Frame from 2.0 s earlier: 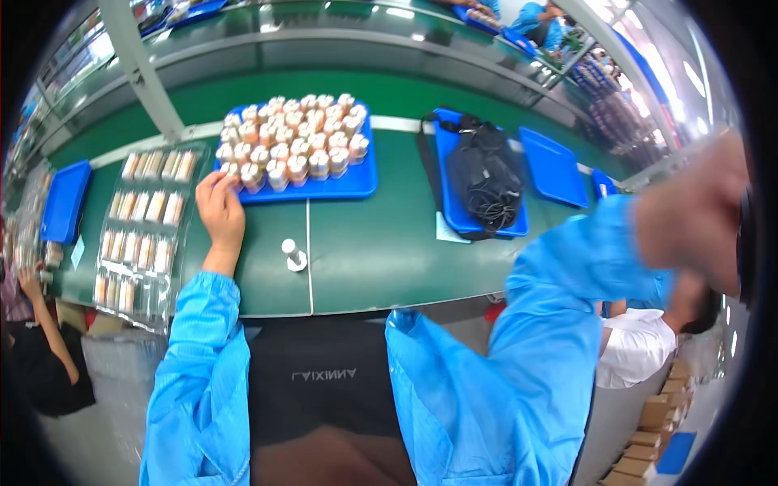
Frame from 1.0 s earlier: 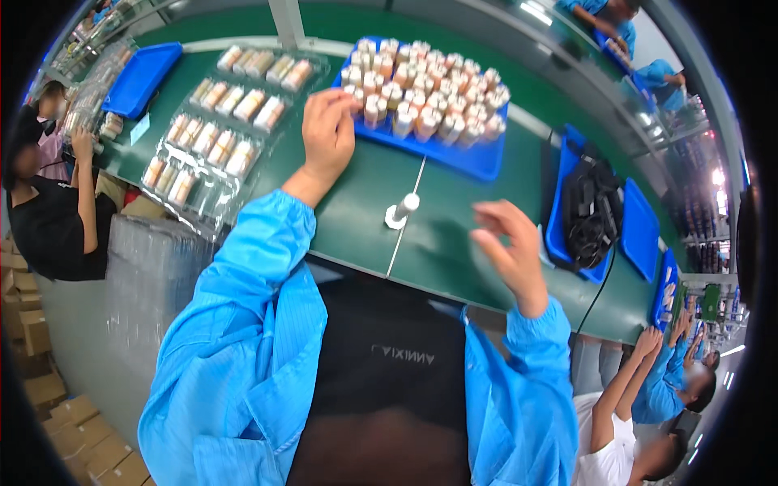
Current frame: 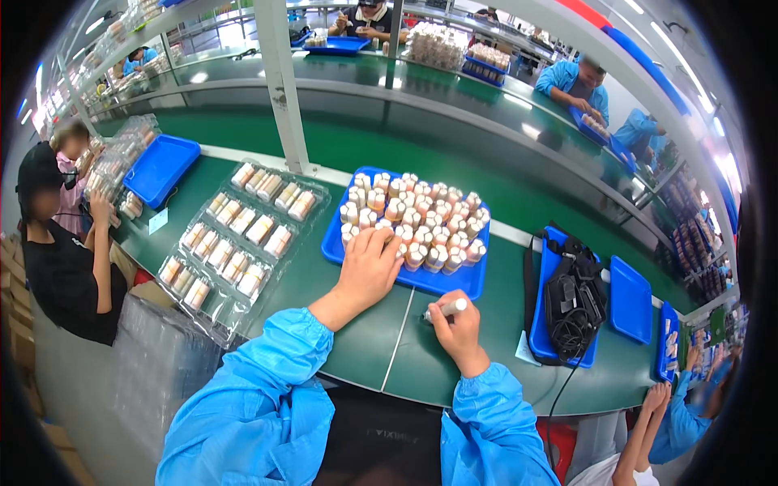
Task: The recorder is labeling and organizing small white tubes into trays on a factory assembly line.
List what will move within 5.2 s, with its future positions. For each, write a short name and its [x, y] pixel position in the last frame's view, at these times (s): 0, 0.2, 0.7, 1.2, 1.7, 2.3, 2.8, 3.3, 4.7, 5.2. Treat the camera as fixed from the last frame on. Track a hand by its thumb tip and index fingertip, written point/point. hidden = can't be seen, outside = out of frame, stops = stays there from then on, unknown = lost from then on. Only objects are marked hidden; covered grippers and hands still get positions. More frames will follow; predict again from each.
white pen-shaped stamping tool: [446, 310] [446, 305] [444, 305] [480, 292] [492, 300] [475, 302] [476, 300] [492, 300] [471, 293] [479, 297]
rubber-banded bundle of small tubes: [399, 249] [399, 249] [404, 268] [424, 308] stops
left hand: [400, 260]/[400, 239] [400, 259]/[401, 238] [412, 280]/[408, 250] [426, 323]/[434, 295] [431, 326]/[439, 300] [430, 324]/[438, 300] stops
right hand: [433, 303]/[442, 306] [432, 300]/[442, 302] [430, 307]/[438, 302] [462, 291]/[467, 290] [488, 290]/[489, 291] [458, 296]/[468, 296] [455, 295]/[466, 297] [482, 290]/[484, 292] [448, 289]/[458, 289] [465, 290]/[469, 289]

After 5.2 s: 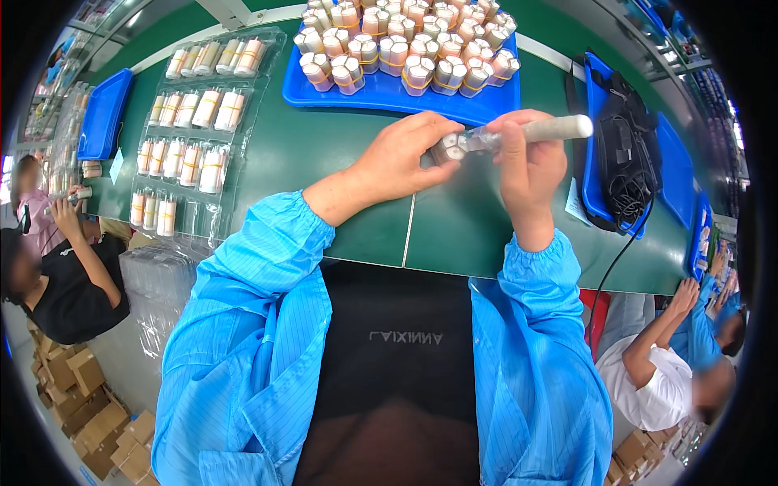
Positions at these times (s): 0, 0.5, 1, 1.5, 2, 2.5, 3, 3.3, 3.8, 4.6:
white pen-shaped stamping tool: [530, 134] [546, 131] [528, 131] [511, 124] [525, 126] [516, 120] [495, 116] [500, 125] [498, 122] [477, 128]
rubber-banded bundle of small tubes: [449, 148] [449, 150] [448, 150] [446, 150] [445, 145] [441, 132] [405, 122] [277, 157] [180, 223] [183, 220]
left hand: [451, 164]/[461, 129] [448, 166]/[464, 128] [450, 170]/[456, 129] [449, 166]/[460, 131] [451, 167]/[456, 124] [434, 122]/[452, 113] [384, 101]/[432, 97] [285, 167]/[280, 128] [191, 225]/[174, 220] [389, 93]/[387, 66]
right hand: [504, 121]/[509, 120] [525, 114]/[522, 115] [506, 120]/[507, 119] [482, 117]/[492, 116] [517, 113]/[516, 114] [503, 108]/[503, 114] [472, 118]/[481, 116] [486, 118]/[487, 119] [488, 112]/[487, 117] [459, 127]/[477, 131]

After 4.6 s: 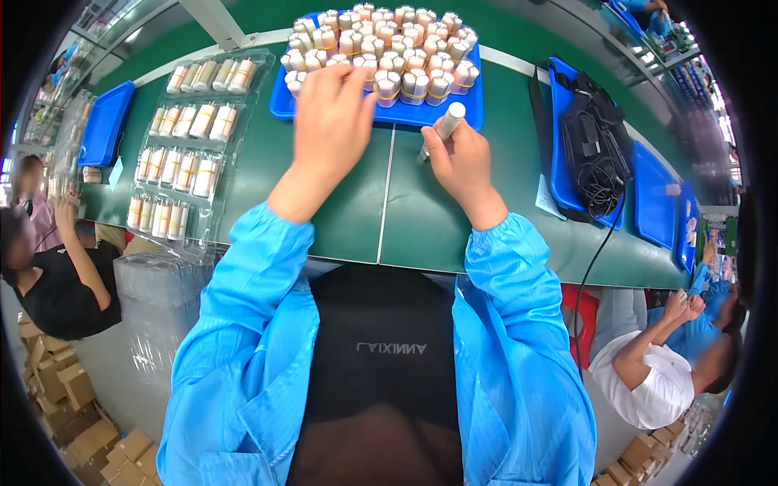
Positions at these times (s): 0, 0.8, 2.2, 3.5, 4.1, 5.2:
white pen-shaped stamping tool: [441, 131] [494, 124] [480, 133] [512, 128] [482, 126] [506, 127]
rubber-banded bundle of small tubes: [387, 87] [421, 142] [423, 150] stops
left hand: [360, 104]/[357, 79] [428, 160]/[428, 124] [430, 164]/[431, 132] [425, 158]/[433, 120] [429, 165]/[434, 131] [426, 160]/[429, 116]
right hand: [425, 131]/[442, 134] [473, 114]/[476, 119] [454, 126]/[464, 125] [499, 115]/[496, 115] [457, 121]/[466, 119] [488, 116]/[488, 116]

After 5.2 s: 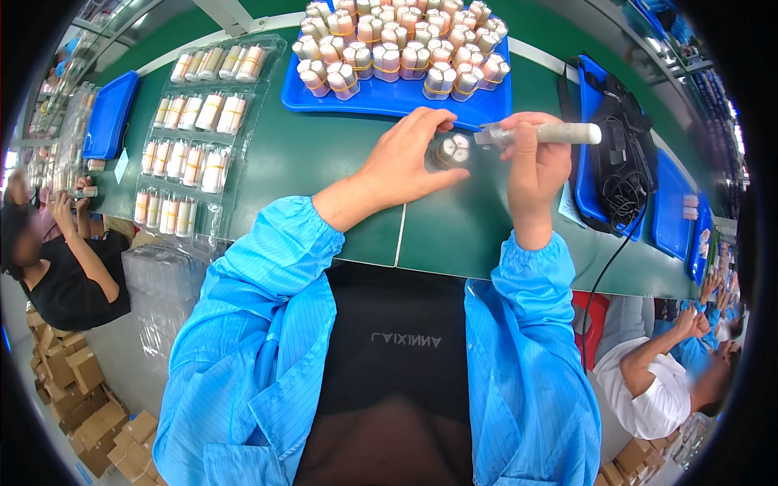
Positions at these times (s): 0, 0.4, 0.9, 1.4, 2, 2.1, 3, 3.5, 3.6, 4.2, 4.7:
white pen-shaped stamping tool: [539, 135] [519, 133] [515, 133] [525, 122] [497, 128] [494, 127] [493, 128] [499, 126] [500, 125] [506, 121] [501, 116]
rubber-banded bundle of small tubes: [452, 149] [450, 149] [452, 148] [447, 137] [426, 125] [420, 125] [225, 184] [208, 231] stops
clear plastic compartment tray: [160, 295] [160, 295] [160, 295] [160, 295] [160, 295] [160, 295] [160, 295] [160, 295] [160, 295] [167, 328] [154, 339]
left hand: [450, 160]/[455, 114] [452, 167]/[462, 128] [455, 165]/[466, 125] [438, 122]/[454, 111] [404, 101]/[454, 99] [399, 97]/[454, 100] [240, 193]/[206, 173] [195, 229]/[190, 230] [171, 248]/[167, 248] [194, 287]/[190, 288] [148, 322]/[149, 320]
right hand: [521, 122]/[520, 120] [492, 125]/[499, 124] [488, 126]/[497, 125] [504, 113]/[511, 116] [474, 125]/[485, 125] [472, 125]/[482, 126] [484, 118]/[486, 121] [488, 115]/[490, 120] [489, 116]/[490, 120] [494, 109]/[494, 116] [491, 106]/[491, 116]

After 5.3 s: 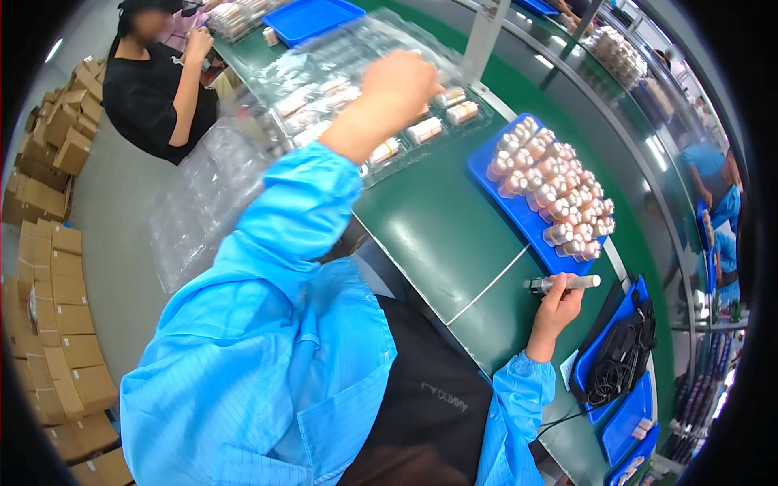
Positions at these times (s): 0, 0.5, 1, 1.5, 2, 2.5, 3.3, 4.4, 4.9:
white pen-shaped stamping tool: [564, 283] [564, 285] [564, 286] [566, 285] [554, 276] [560, 271] [559, 246] [599, 271] [618, 296]
rubber-banded bundle of small tubes: [513, 183] [513, 183] [513, 183] [513, 183] [512, 185] [531, 223] [528, 227] [573, 273] [560, 273]
clear plastic compartment tray: [346, 73] [375, 118] [379, 116] [386, 113] stops
left hand: [435, 92]/[419, 85] [322, 187]/[318, 165] [345, 182]/[335, 167] [468, 185]/[475, 166] [499, 191]/[514, 167] [528, 233]/[537, 210] [531, 231]/[542, 213] [566, 283]/[566, 264] [577, 299]/[577, 278]
right hand: [564, 274]/[562, 277] [562, 275]/[560, 278] [564, 277]/[561, 279] [560, 274]/[559, 280] [544, 273]/[551, 282] [546, 269]/[552, 280] [546, 251]/[553, 256] [582, 265]/[586, 265] [599, 282]/[598, 283]

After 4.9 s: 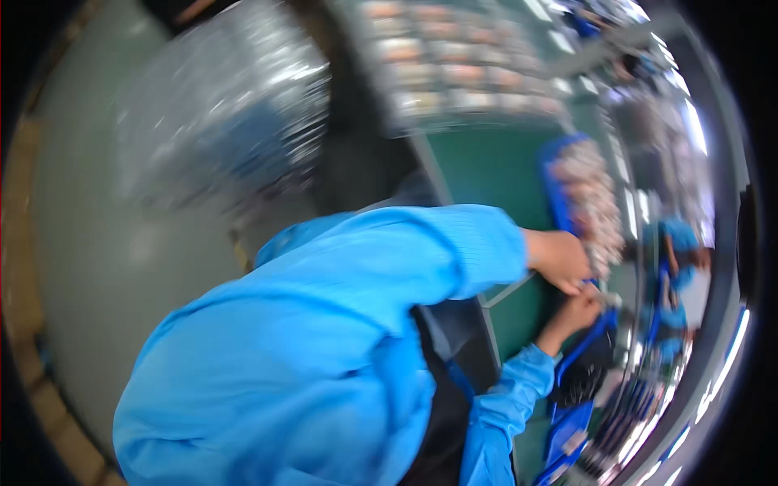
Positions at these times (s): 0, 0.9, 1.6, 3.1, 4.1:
white pen-shaped stamping tool: [603, 298] [570, 275] [583, 310] [585, 317] [583, 316]
rubber-banded bundle of small tubes: [557, 262] [528, 253] [532, 271] [524, 282] [525, 281]
left hand: [571, 293]/[573, 274] [542, 271]/[558, 262] [539, 288]/[550, 269] [533, 292]/[552, 286] [534, 286]/[557, 284]
right hand: [589, 282]/[585, 282] [561, 270]/[560, 281] [578, 293]/[577, 296] [584, 304]/[585, 305] [582, 303]/[582, 305]

